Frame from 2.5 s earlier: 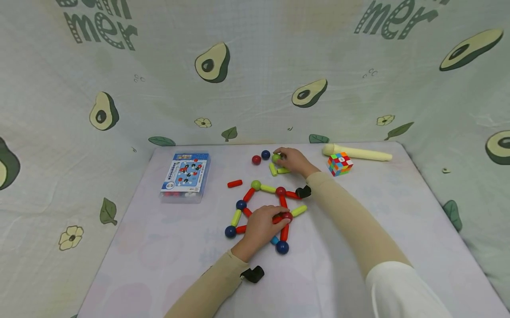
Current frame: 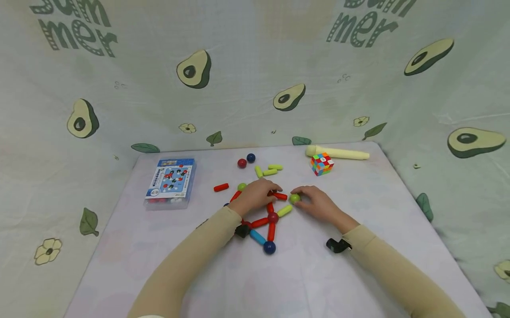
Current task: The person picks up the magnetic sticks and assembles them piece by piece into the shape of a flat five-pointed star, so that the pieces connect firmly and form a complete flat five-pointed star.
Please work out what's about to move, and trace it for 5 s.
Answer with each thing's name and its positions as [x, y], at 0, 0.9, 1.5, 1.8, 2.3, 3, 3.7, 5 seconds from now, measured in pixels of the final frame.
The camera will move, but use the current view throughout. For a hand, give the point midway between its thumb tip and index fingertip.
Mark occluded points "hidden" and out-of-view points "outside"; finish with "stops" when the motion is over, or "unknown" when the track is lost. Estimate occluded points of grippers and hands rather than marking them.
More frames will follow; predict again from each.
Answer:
green magnetic ball: [294, 199] [292, 199] [292, 200] [291, 200] [292, 203] [293, 205] [292, 224] [282, 241]
left hand: [281, 197] [284, 205] [288, 212] [287, 212] [286, 213] [283, 216] [270, 217] [278, 212]

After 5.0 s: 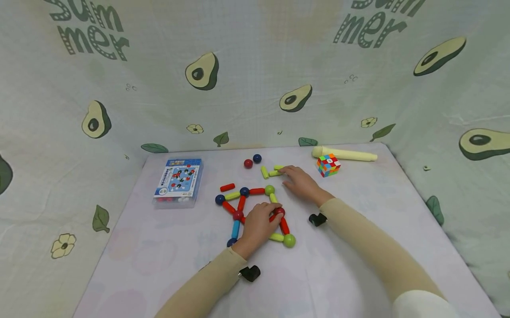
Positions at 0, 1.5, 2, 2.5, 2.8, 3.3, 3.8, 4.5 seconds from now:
green magnetic stick: [275, 173] [288, 207] stops
green magnetic stick: [280, 167] [280, 167] [280, 167] [280, 167] [280, 167] [281, 169] [284, 184] [281, 191]
right hand: [283, 179] [291, 208] [289, 207] [288, 198] [289, 181] [283, 171] [287, 187] [284, 193]

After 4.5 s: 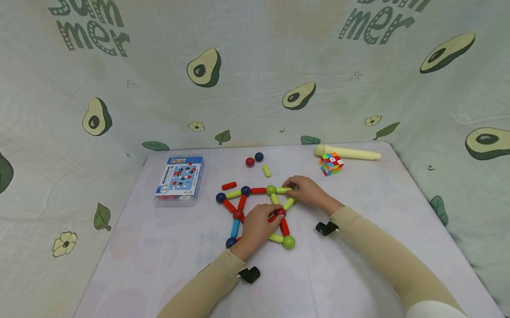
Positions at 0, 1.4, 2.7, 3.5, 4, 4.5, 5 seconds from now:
dark blue magnetic ball: [259, 157] [259, 157] [259, 157] [262, 157] [274, 162] [290, 173] [298, 186]
right hand: [287, 192] [288, 193] [268, 156] [262, 156] [275, 162] [291, 174] [299, 187]

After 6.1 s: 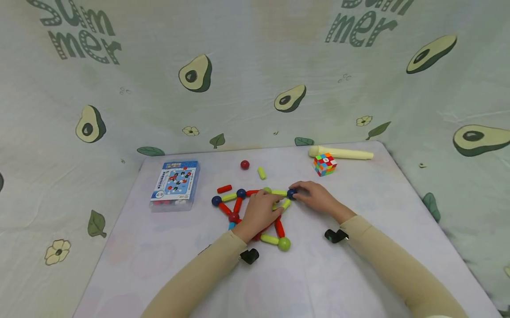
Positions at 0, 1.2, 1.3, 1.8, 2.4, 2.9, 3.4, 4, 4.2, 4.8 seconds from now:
magnetic stick-and-ball star frame: [252, 216] [252, 217] [252, 217] [262, 215] [262, 209] [257, 207] [250, 208] [245, 210] stops
green magnetic ball: [284, 244] [284, 244] [282, 246] [284, 250] [265, 250] [244, 248] hidden hidden hidden hidden
green magnetic stick: [286, 204] [285, 207] [285, 208] [295, 213] [292, 220] [278, 227] [271, 230] [263, 232] stops
green magnetic stick: [280, 193] [279, 196] [280, 196] [294, 201] [295, 207] [285, 216] [278, 219] [271, 221] stops
dark blue magnetic ball: [292, 193] [292, 197] [293, 198] [306, 206] [306, 217] [293, 229] [283, 233] [275, 235] stops
red magnetic stick: [224, 189] [224, 189] [224, 189] [223, 188] [232, 179] [236, 173] [234, 171] [227, 172] stops
left hand: [285, 206] [286, 211] [285, 214] [288, 222] [282, 224] [272, 225] [278, 208] [272, 210] stops
right hand: [295, 194] [294, 199] [295, 200] [308, 207] [308, 221] [295, 233] [287, 230] [282, 189] [274, 181] [261, 173]

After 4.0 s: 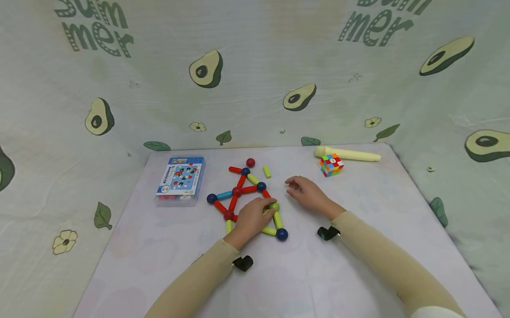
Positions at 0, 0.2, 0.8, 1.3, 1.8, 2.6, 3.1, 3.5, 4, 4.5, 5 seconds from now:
green magnetic stick: [267, 171] [267, 171] [267, 171] [278, 179] [289, 197] [280, 200] stops
right hand: [288, 188] [280, 180] [267, 171] [277, 182] [288, 200] [282, 202] [281, 202] [280, 199] [279, 191] [281, 196] [275, 210]

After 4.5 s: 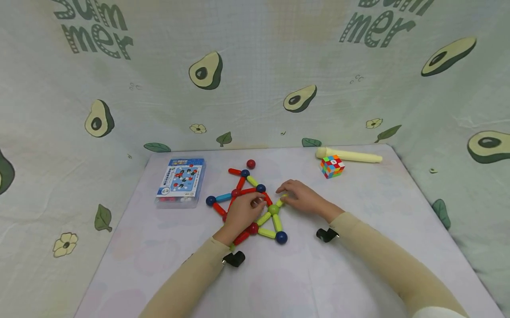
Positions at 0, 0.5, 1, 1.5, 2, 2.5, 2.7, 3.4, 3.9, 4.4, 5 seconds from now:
red magnetic stick: [235, 171] [236, 173] [237, 173] [237, 174] [236, 173] [238, 172] [243, 169] [260, 175] [271, 179] [273, 183] [274, 187]
left hand: [266, 203] [237, 177] [237, 173] [240, 176] [239, 176] [240, 175] [244, 171] [261, 178] [271, 182] [273, 186] [272, 189]
right hand: [281, 198] [276, 212] [275, 212] [275, 212] [275, 212] [275, 213] [275, 212] [284, 203] stops

